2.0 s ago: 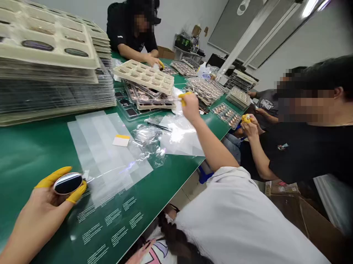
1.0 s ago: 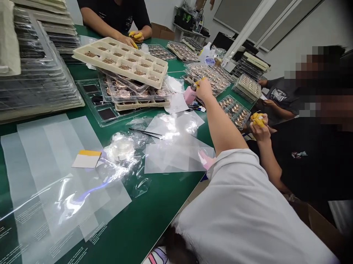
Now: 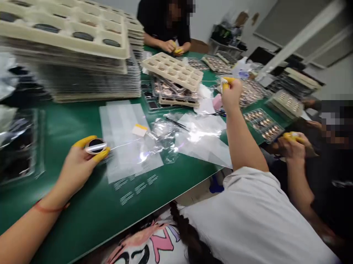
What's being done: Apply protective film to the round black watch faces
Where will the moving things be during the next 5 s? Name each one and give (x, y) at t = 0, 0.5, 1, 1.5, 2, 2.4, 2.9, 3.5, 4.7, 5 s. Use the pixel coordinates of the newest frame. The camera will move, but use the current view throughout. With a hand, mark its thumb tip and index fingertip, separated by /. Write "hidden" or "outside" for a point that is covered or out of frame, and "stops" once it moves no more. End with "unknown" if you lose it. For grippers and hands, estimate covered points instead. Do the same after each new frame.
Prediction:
round black watch face: (96, 147) (103, 164) (105, 163) (105, 157) (108, 160) (95, 153) (92, 155) (87, 155) (88, 152) (90, 153)
small white cleaning cloth: (189, 114) (102, 161) (104, 159) (110, 165) (110, 154) (106, 157) hidden hidden hidden hidden
clear sheet of printed protective films: (134, 183) (134, 183) (134, 183) (134, 183) (134, 183) (134, 183) (131, 184) (121, 182) (119, 176) (121, 179)
left hand: (112, 150)/(104, 140) (114, 172)/(109, 154) (116, 168)/(113, 151) (113, 167)/(109, 149) (115, 168)/(111, 151) (105, 161)/(97, 145) (102, 163)/(91, 147) (99, 161)/(86, 146) (100, 159)/(87, 144) (100, 160)/(89, 144)

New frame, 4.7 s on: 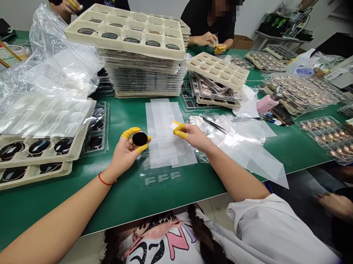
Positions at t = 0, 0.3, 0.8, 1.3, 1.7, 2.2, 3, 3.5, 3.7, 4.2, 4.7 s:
round black watch face: (140, 139) (141, 139) (142, 140) (147, 145) (149, 146) (151, 148) stops
clear sheet of printed protective films: (161, 164) (161, 167) (161, 168) (157, 178) (158, 187) stops
round printed protective film: hidden hidden hidden (167, 130) (149, 145) (151, 149) stops
left hand: (149, 146)/(139, 132) (149, 147)/(140, 132) (150, 147)/(140, 133) (153, 153)/(148, 139) (156, 155)/(152, 139) (156, 156)/(153, 141) stops
right hand: (175, 133)/(174, 133) (176, 134)/(176, 135) (175, 137)/(176, 137) (172, 129)/(173, 129) (152, 141)/(156, 143) (153, 144)/(155, 145) stops

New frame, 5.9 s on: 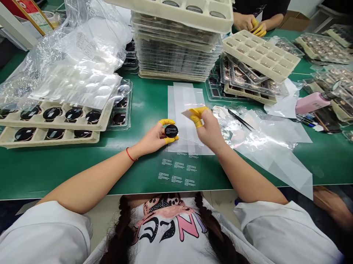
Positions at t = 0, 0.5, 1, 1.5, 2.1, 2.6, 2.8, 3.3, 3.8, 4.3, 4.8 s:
round black watch face: (171, 131) (170, 130) (171, 131) (171, 131) (172, 132) (175, 141) (176, 141) (176, 143) (178, 147) (177, 147) (177, 151)
white and yellow scraper card: (190, 114) (176, 121) (176, 136) (190, 124) (198, 120) (181, 145) (182, 144) (181, 148) (184, 156) stops
round printed protective film: (171, 131) (170, 130) (171, 131) (171, 131) (172, 132) (175, 141) (176, 141) (176, 143) (178, 148) (177, 148) (177, 151)
left hand: (177, 140)/(174, 125) (177, 139)/(174, 124) (178, 140)/(175, 125) (178, 140)/(174, 125) (179, 142)/(173, 127) (176, 149)/(176, 133) (176, 149)/(177, 133) (176, 150)/(181, 133) (172, 156)/(182, 139) (177, 155)/(183, 135) (176, 159)/(182, 142)
right hand: (192, 118)/(189, 117) (180, 123)/(178, 125) (183, 134)/(175, 137) (190, 124)/(190, 124) (196, 120)/(197, 121) (184, 147)/(181, 148) (184, 147)/(183, 148) (187, 149)/(184, 152) (194, 156)/(189, 161) (196, 154)/(190, 162) (191, 160)/(189, 162)

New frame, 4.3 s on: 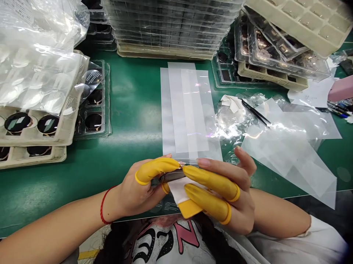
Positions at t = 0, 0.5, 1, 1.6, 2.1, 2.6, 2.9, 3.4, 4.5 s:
round black watch face: (173, 175) (172, 176) (173, 174) (174, 176) (177, 178) (174, 175) (172, 150) stops
white and yellow scraper card: (184, 197) (184, 198) (185, 193) (187, 198) (188, 205) (188, 198) (185, 156) (181, 136) (179, 155)
round printed protective film: (173, 176) (172, 177) (173, 174) (174, 176) (174, 176) (174, 176) (172, 149) stops
left hand: (173, 182)/(181, 160) (172, 185)/(180, 166) (169, 179)/(182, 160) (169, 183)/(182, 164) (171, 186)/(183, 176) (176, 179)/(179, 161) (178, 162)/(176, 140) (178, 159)/(175, 137) (178, 166)/(177, 140)
right hand: (203, 196)/(193, 199) (195, 209)/(192, 199) (198, 196)/(190, 197) (197, 225)/(196, 203) (206, 225)/(197, 210) (205, 207)/(197, 200) (186, 159)/(186, 157) (182, 138)/(184, 140) (194, 153)/(178, 156)

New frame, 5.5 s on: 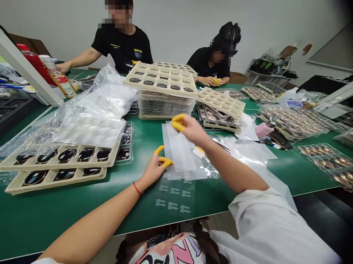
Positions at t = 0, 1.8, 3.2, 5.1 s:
left hand: (172, 161)/(164, 147) (172, 165)/(172, 163) (175, 168)/(169, 150) (177, 169)/(170, 156)
right hand: (171, 123)/(171, 120) (168, 161)/(171, 156) (173, 160)/(171, 156) (189, 144)/(191, 148)

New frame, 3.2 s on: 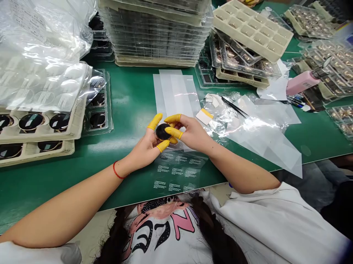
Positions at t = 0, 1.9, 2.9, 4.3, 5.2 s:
small white cleaning cloth: hidden (195, 106) (163, 141) (168, 136) (167, 134)
left hand: (169, 140)/(161, 114) (171, 142)/(163, 124) (170, 145)/(167, 127) (174, 144)/(169, 128) (171, 138)/(162, 122)
right hand: (166, 129)/(164, 123) (192, 105)/(194, 111) (172, 143)/(166, 143) (177, 138)/(166, 139) (177, 137)/(166, 135)

